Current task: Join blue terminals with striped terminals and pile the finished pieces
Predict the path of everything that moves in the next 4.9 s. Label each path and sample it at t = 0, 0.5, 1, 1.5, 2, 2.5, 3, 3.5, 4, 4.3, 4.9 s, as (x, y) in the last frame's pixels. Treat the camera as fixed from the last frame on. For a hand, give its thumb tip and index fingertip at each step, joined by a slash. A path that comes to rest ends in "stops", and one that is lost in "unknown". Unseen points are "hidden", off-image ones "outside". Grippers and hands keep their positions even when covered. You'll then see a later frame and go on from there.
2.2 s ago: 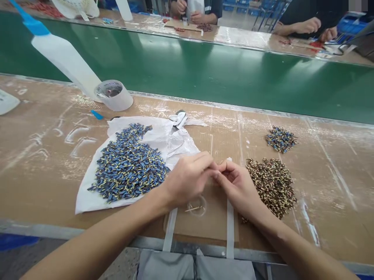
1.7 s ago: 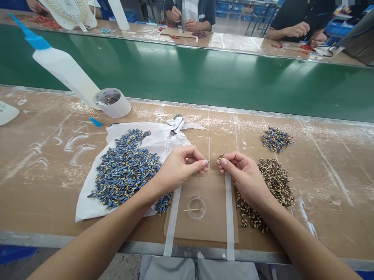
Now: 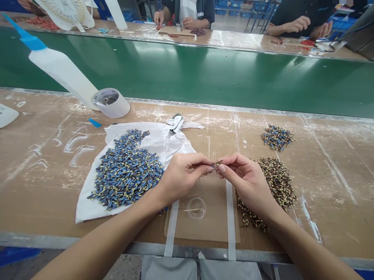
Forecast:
blue terminal: (213, 166) (210, 164) hidden hidden hidden (214, 175) (214, 173) (214, 174) (214, 175) (213, 175) (209, 165)
brown and yellow striped terminal: (217, 165) (220, 163) (212, 181) stops
wooden toothpick: (192, 210) (192, 210) (192, 210) (196, 210) (199, 210) (219, 173) (218, 171) (216, 173) (214, 174) (212, 176) (215, 167)
left hand: (212, 168)/(217, 169) (209, 166)/(215, 166) (209, 165)/(211, 162) (208, 167)/(210, 165) (210, 169)/(212, 168) (215, 178)/(218, 176) (214, 178)/(219, 177) (213, 179)/(218, 178) (212, 179)/(217, 180) (213, 179)/(217, 179) (210, 168)/(211, 165)
right hand: (220, 167)/(220, 167) (221, 167)/(221, 168) (210, 199)/(212, 199) (199, 210)/(194, 214) (204, 198)/(205, 203) (231, 165)/(231, 163) (225, 169)/(226, 166) (223, 170)/(223, 170) (221, 173)/(221, 174) (221, 182)/(221, 185) (222, 174)/(219, 173)

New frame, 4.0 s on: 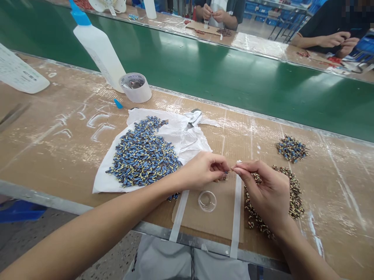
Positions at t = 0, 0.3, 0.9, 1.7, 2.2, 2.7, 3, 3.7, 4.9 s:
blue terminal: (227, 172) (226, 171) (223, 161) (221, 157) (220, 156) (219, 154) (221, 156) (224, 163) (225, 169)
brown and yellow striped terminal: (224, 179) (224, 179) (224, 179) (224, 179) (224, 175) (225, 171) (225, 169) (232, 164) (229, 167)
wooden toothpick: (231, 170) (232, 170) (231, 164) (209, 196) stops
left hand: (224, 175)/(229, 177) (225, 175)/(230, 176) (225, 164)/(225, 162) (221, 161)/(223, 160) (219, 160)/(222, 159) (218, 158)/(221, 157) (219, 159)/(221, 159) (221, 166)/(226, 167) (219, 168)/(219, 173)
right hand: (237, 170)/(237, 171) (239, 177)/(238, 180) (236, 172)/(232, 171) (233, 170)/(232, 172) (226, 176)/(215, 175) (220, 179)/(216, 179) (227, 173)/(224, 170) (234, 167)/(229, 161) (229, 171)/(230, 174)

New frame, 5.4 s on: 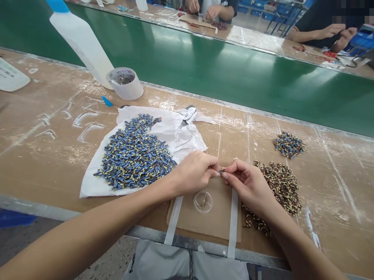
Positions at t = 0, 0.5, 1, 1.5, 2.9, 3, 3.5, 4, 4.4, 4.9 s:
blue terminal: (220, 173) (222, 168) (224, 165) (223, 163) (221, 167) (221, 166) (223, 168) (223, 166) (221, 167) (226, 162)
brown and yellow striped terminal: (223, 170) (226, 166) (229, 162) (228, 162) (226, 166) (225, 165) (227, 166) (226, 164) (224, 165) (230, 159)
left hand: (214, 173)/(214, 178) (219, 171)/(221, 173) (222, 169)/(217, 178) (219, 167)/(213, 177) (214, 174)/(214, 180) (218, 171)/(215, 182) (225, 172)/(214, 186) (224, 175)/(216, 185) (223, 175)/(215, 186) (226, 165)/(218, 174)
right hand: (222, 175)/(225, 178) (226, 169)/(227, 171) (230, 166)/(229, 166) (228, 168)/(226, 166) (226, 168)/(225, 175) (227, 169)/(224, 173) (230, 167)/(229, 174) (227, 166)/(229, 176) (225, 167)/(227, 176) (234, 159)/(232, 167)

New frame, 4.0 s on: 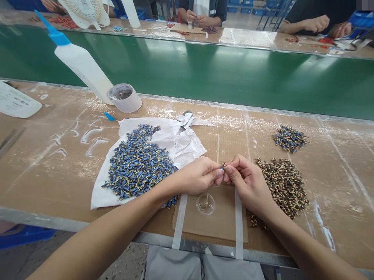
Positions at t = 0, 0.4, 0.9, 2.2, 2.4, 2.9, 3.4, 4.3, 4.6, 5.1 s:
wooden toothpick: (207, 198) (207, 198) (207, 198) (207, 198) (207, 198) (207, 198) (207, 198) (207, 202) (207, 204) (230, 166)
blue terminal: hidden hidden hidden (181, 140) (203, 152) (222, 162) hidden hidden hidden (220, 167)
left hand: (224, 176)/(218, 187) (223, 176)/(216, 187) (224, 166)/(218, 176) (187, 135)/(185, 147) (209, 147)/(207, 155) (229, 162)/(222, 165) (225, 173)/(222, 173) (219, 167)/(218, 168) (218, 167)/(218, 170) (221, 171)/(218, 173)
right hand: (225, 167)/(229, 177) (224, 168)/(227, 176) (231, 160)/(231, 168) (284, 132)/(271, 133) (240, 153)/(231, 152) (226, 162)/(222, 164) (224, 164)/(224, 170) (206, 197)/(208, 201) (209, 202)/(208, 205) (242, 163)/(242, 161)

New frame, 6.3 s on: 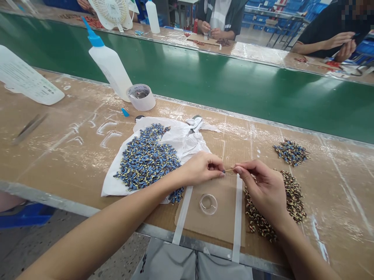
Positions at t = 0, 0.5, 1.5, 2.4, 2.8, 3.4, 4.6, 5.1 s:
wooden toothpick: (230, 170) (230, 170) (210, 200) stops
blue terminal: (223, 171) (224, 171) (223, 168) (224, 168) (227, 167) (227, 168) (230, 166) (228, 171)
brown and yellow striped terminal: hidden hidden (258, 170) (258, 165) (235, 164) (232, 166) (234, 165) (232, 170)
left hand: (224, 176)/(222, 178) (222, 174)/(224, 176) (222, 172)/(223, 173) (222, 170)/(225, 172) (225, 170)/(226, 172) (226, 170)/(222, 174) (225, 167)/(224, 171) (223, 169)/(223, 175)
right hand: (238, 170)/(237, 171) (239, 171)/(238, 172) (263, 171)/(260, 172) (259, 167)/(256, 164) (236, 168)/(234, 166) (233, 170)/(232, 170) (234, 170)/(235, 171) (232, 174)/(233, 177)

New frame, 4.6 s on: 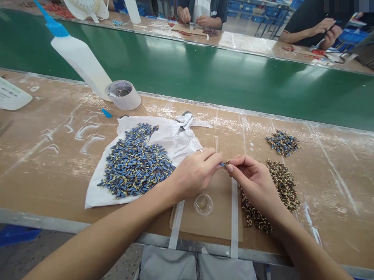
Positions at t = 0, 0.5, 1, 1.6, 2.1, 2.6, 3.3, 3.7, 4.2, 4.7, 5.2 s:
blue terminal: (223, 164) (221, 169) (219, 171) (219, 164) (219, 166) (219, 170) (285, 138) hidden hidden hidden hidden
brown and yellow striped terminal: (227, 163) (225, 168) (222, 169) (224, 163) (223, 165) (221, 168) (286, 135) hidden hidden hidden hidden
left hand: (218, 165)/(218, 169) (216, 167)/(217, 173) (214, 169)/(215, 176) (216, 166)/(219, 166) (215, 166)/(211, 174) (214, 170)/(214, 179) (167, 141)/(158, 145) (153, 143)/(148, 145) (153, 123)/(143, 127) (202, 145)/(192, 148) (214, 161)/(215, 164)
right hand: (227, 168)/(229, 168) (225, 172)/(226, 175) (223, 173)/(225, 177) (225, 167)/(225, 168) (223, 169)/(222, 170) (221, 172)/(223, 178) (283, 137)/(280, 138) (309, 132)/(301, 132) (292, 136)/(286, 134) (288, 136)/(282, 135) outside

